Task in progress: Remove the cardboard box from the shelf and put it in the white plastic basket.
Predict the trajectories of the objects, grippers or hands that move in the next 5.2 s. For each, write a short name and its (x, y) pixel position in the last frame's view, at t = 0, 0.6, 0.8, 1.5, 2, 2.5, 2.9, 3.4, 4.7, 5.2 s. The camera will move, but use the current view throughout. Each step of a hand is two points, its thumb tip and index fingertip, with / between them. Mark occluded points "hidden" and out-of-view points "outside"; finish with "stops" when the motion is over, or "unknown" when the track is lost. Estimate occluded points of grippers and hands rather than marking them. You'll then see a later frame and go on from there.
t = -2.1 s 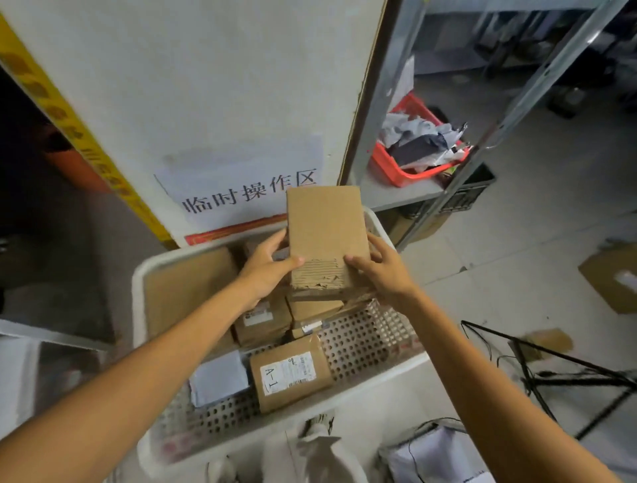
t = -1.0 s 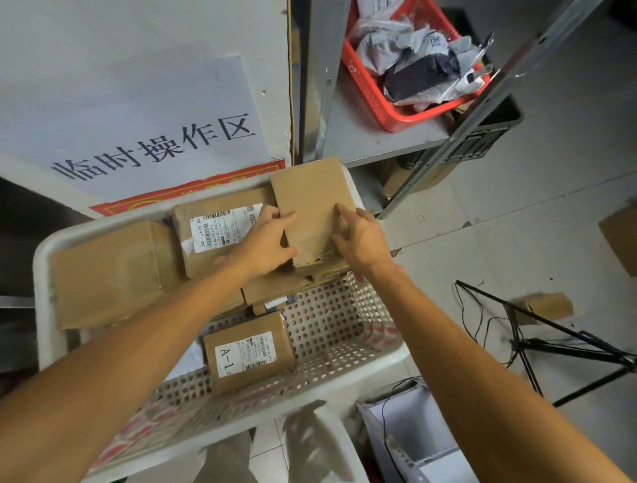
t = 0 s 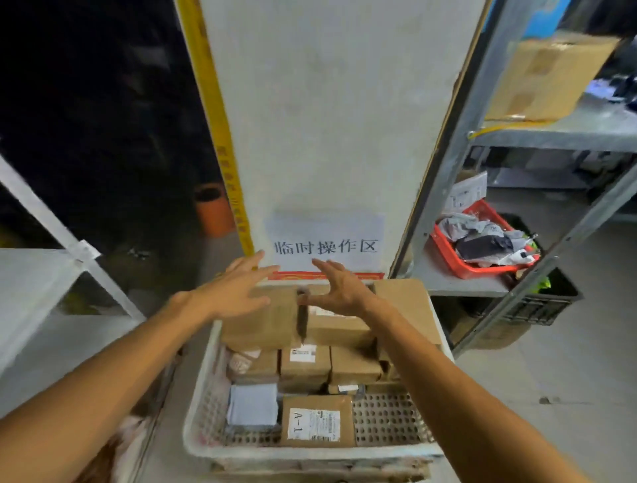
left hand: (270, 297)/(280, 261) outside unknown
right hand: (297, 297)/(313, 259) outside outside unknown

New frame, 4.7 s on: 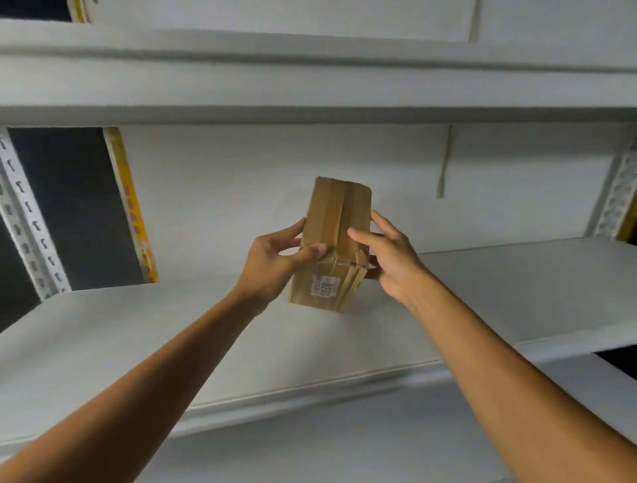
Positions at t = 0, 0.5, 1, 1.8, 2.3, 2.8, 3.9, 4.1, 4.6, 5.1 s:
narrow taped cardboard box with 0233 sticker: (332, 244) outside outside hidden hidden hidden hidden hidden hidden outside
left hand: (328, 241)/(314, 217) (629, 299)/(625, 268) outside unknown
right hand: (347, 230)/(358, 209) outside unknown

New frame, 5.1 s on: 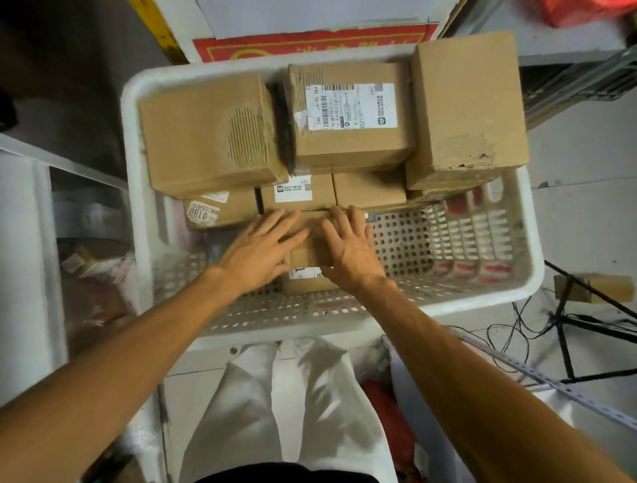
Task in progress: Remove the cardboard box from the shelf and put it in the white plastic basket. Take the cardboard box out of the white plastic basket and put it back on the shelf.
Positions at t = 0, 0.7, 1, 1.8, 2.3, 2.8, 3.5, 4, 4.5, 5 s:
cardboard box with A-1 label and scuffed end: (468, 108) (468, 108) (468, 108) (468, 108) (471, 106) (512, 92) (385, 4) outside hidden hidden
left hand: (291, 267)/(311, 223) (287, 266)/(302, 219) (302, 245)/(316, 191) (446, 145)/(460, 96) (447, 132)/(446, 75) (472, 136)/(475, 39) (233, 122)/outside unknown
right hand: (326, 265)/(321, 222) (316, 259)/(327, 212) (363, 250)/(387, 197) (526, 138)/(552, 96) (490, 136)/(521, 88) (549, 127)/(575, 75) (545, 106)/outside unknown

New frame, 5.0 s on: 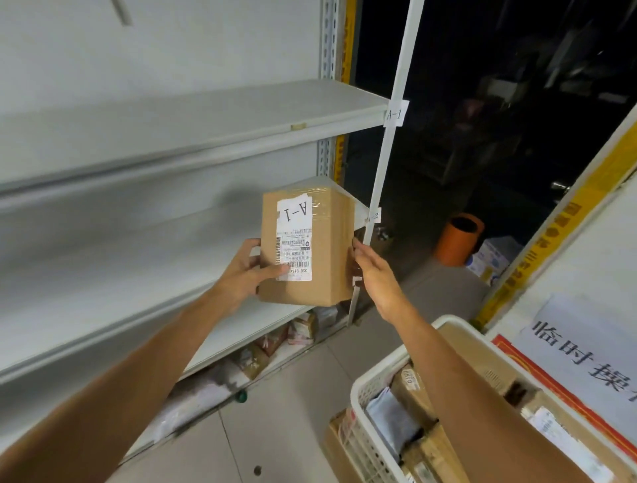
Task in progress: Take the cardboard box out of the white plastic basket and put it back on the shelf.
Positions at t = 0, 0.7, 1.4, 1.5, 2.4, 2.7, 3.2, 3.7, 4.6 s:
cardboard box with A-1 label and scuffed end: (307, 246) (238, 181) outside outside outside outside outside outside outside
left hand: (289, 270)/(275, 245) (194, 223)/(196, 194) outside outside outside outside outside outside outside
right hand: (350, 247)/(348, 238) (250, 214)/(282, 183) (37, 147)/(97, 71) (3, 134)/(67, 63) outside/(7, 54) (4, 86)/(21, 66) outside outside (17, 101)/(42, 89)

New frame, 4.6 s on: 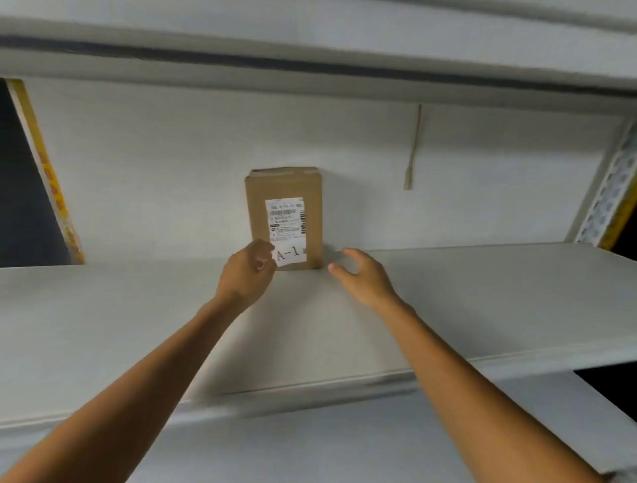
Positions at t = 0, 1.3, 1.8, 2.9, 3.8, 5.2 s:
left hand: (272, 260)/(273, 249) outside unknown
right hand: (330, 264)/(342, 249) outside unknown

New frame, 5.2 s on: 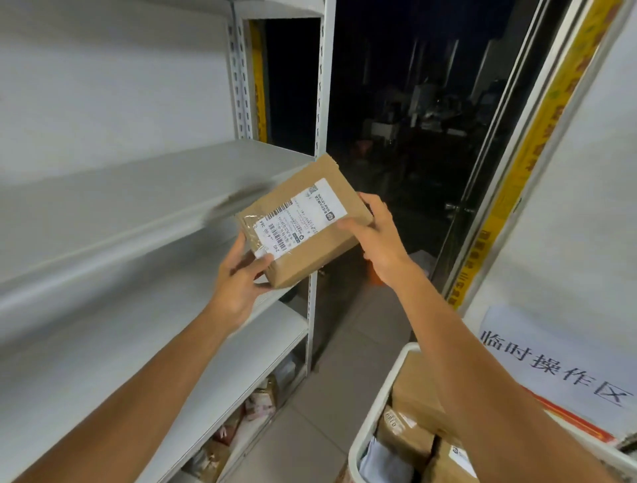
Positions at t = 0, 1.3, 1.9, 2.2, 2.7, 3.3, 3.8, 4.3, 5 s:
cardboard box with torn white shipping label: (304, 220) (171, 233) outside outside outside outside outside outside outside
left hand: (272, 257)/(261, 220) (128, 281)/(58, 256) outside outside outside outside outside outside (60, 206)/(64, 169)
right hand: (328, 219)/(345, 190) (195, 237)/(240, 206) (21, 189)/(69, 161) outside outside outside outside outside (86, 204)/(111, 166)

